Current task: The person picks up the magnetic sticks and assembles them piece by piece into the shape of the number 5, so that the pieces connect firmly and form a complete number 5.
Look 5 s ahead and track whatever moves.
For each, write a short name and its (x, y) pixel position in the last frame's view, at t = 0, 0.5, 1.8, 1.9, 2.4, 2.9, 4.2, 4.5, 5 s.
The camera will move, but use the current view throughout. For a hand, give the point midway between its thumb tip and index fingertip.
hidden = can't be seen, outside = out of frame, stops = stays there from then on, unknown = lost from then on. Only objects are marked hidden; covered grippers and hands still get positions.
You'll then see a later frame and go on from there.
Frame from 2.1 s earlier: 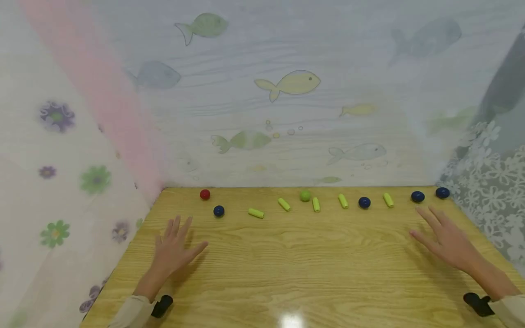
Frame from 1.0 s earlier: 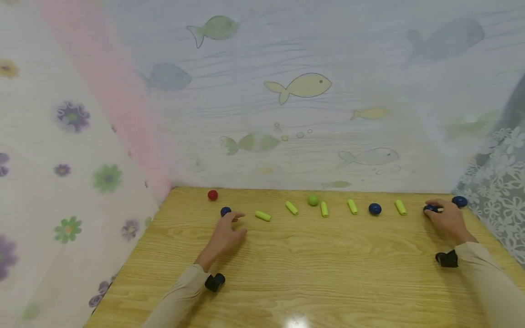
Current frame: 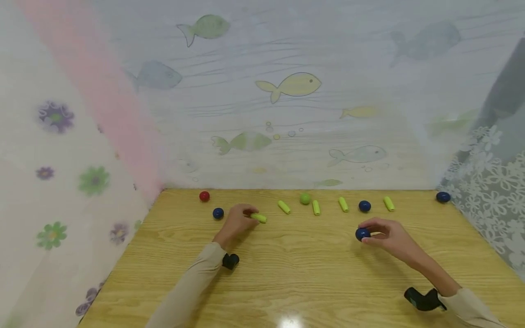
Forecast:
dark blue magnetic ball: (363, 234) (328, 256) (314, 258) (314, 257) (313, 257) (314, 256) (321, 243) stops
yellow-green magnetic stick: (258, 218) (263, 221) (298, 258) (298, 258) (296, 257) (296, 255) (305, 242) stops
dark blue magnetic ball: (218, 213) (218, 213) (218, 213) (218, 213) (218, 213) (218, 213) (221, 213) (230, 218) (250, 228)
left hand: (256, 217) (260, 222) (293, 257) (293, 257) (279, 252) (237, 235) (222, 212) (231, 217) (251, 228)
right hand: (358, 232) (324, 254) (308, 257) (308, 256) (306, 256) (307, 255) (316, 242) stops

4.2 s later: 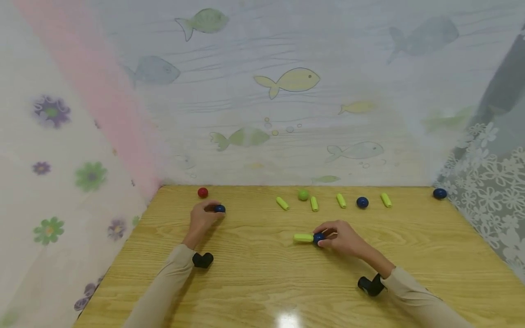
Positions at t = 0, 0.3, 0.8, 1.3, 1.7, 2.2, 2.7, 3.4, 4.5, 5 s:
dark blue magnetic ball: (319, 239) (320, 235) (319, 235) (320, 235) (319, 236) (320, 235) (320, 234) (322, 233) (327, 232) (331, 231)
yellow-green magnetic stick: (304, 238) (304, 234) (304, 234) (304, 234) (304, 235) (304, 234) (305, 234) (307, 235) (312, 231) (316, 229)
dark blue magnetic ball: (220, 210) (228, 215) (249, 224) (266, 229) (277, 232) (289, 233) (289, 233) (292, 236) (298, 229) (302, 225)
left hand: (220, 208) (229, 214) (249, 224) (266, 229) (278, 231) (289, 232) (290, 232) (291, 234) (276, 203) (283, 200)

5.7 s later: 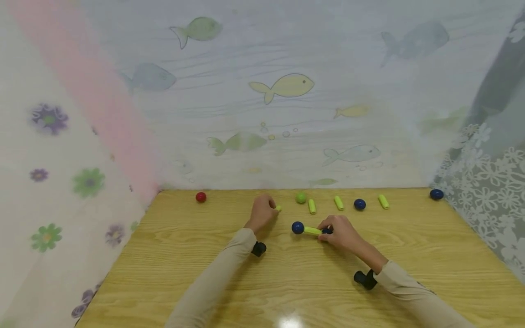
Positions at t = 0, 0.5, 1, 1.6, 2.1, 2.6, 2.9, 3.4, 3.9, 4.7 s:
yellow-green magnetic stick: (277, 209) (279, 226) (284, 246) (294, 250) stops
left hand: (274, 211) (278, 224) (283, 243) (292, 246) (292, 242) (291, 242) (286, 241) (254, 231) (218, 212) (199, 196)

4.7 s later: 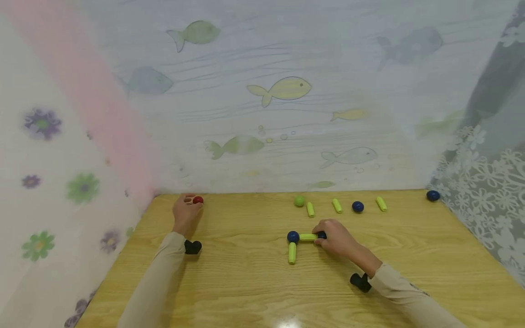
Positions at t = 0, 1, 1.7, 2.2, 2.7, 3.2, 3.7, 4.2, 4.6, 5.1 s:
red magnetic ball: (198, 201) (213, 219) (243, 244) (269, 265) (296, 269) (298, 269) (298, 268) stops
left hand: (197, 199) (214, 218) (246, 243) (271, 263) (298, 265) (302, 262) (301, 264) (301, 268) (299, 264) (299, 264)

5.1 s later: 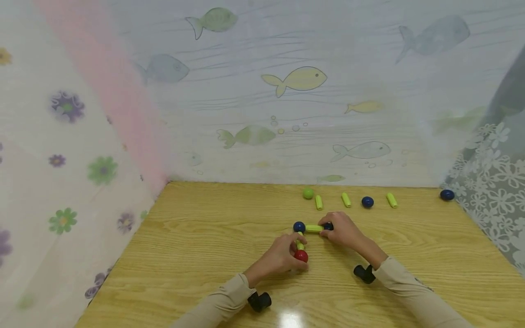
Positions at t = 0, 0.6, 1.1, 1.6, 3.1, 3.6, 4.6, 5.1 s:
yellow-green magnetic stick: (318, 202) (318, 202) (318, 202) (318, 202) (316, 213) (311, 211) (323, 244) (323, 258)
left hand: (306, 255) (305, 254) (303, 254) (299, 237) (313, 211) (309, 210) (320, 245) (321, 258)

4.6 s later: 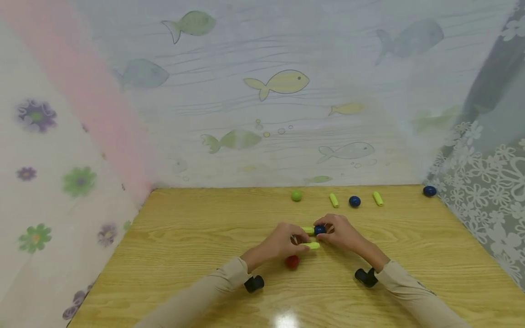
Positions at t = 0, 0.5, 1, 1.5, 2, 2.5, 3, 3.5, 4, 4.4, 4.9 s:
yellow-green magnetic stick: (311, 246) (311, 260) stops
light green magnetic ball: (296, 195) (296, 195) (296, 195) (296, 195) (296, 195) (296, 195) (296, 195) (296, 195) (305, 202) (317, 213) (329, 239)
left hand: (309, 247) (309, 260) (301, 262) stops
right hand: (313, 231) (313, 230) (313, 231) (312, 230) (312, 230) (311, 231) (305, 210) (292, 197) (299, 204) (311, 213) (323, 239)

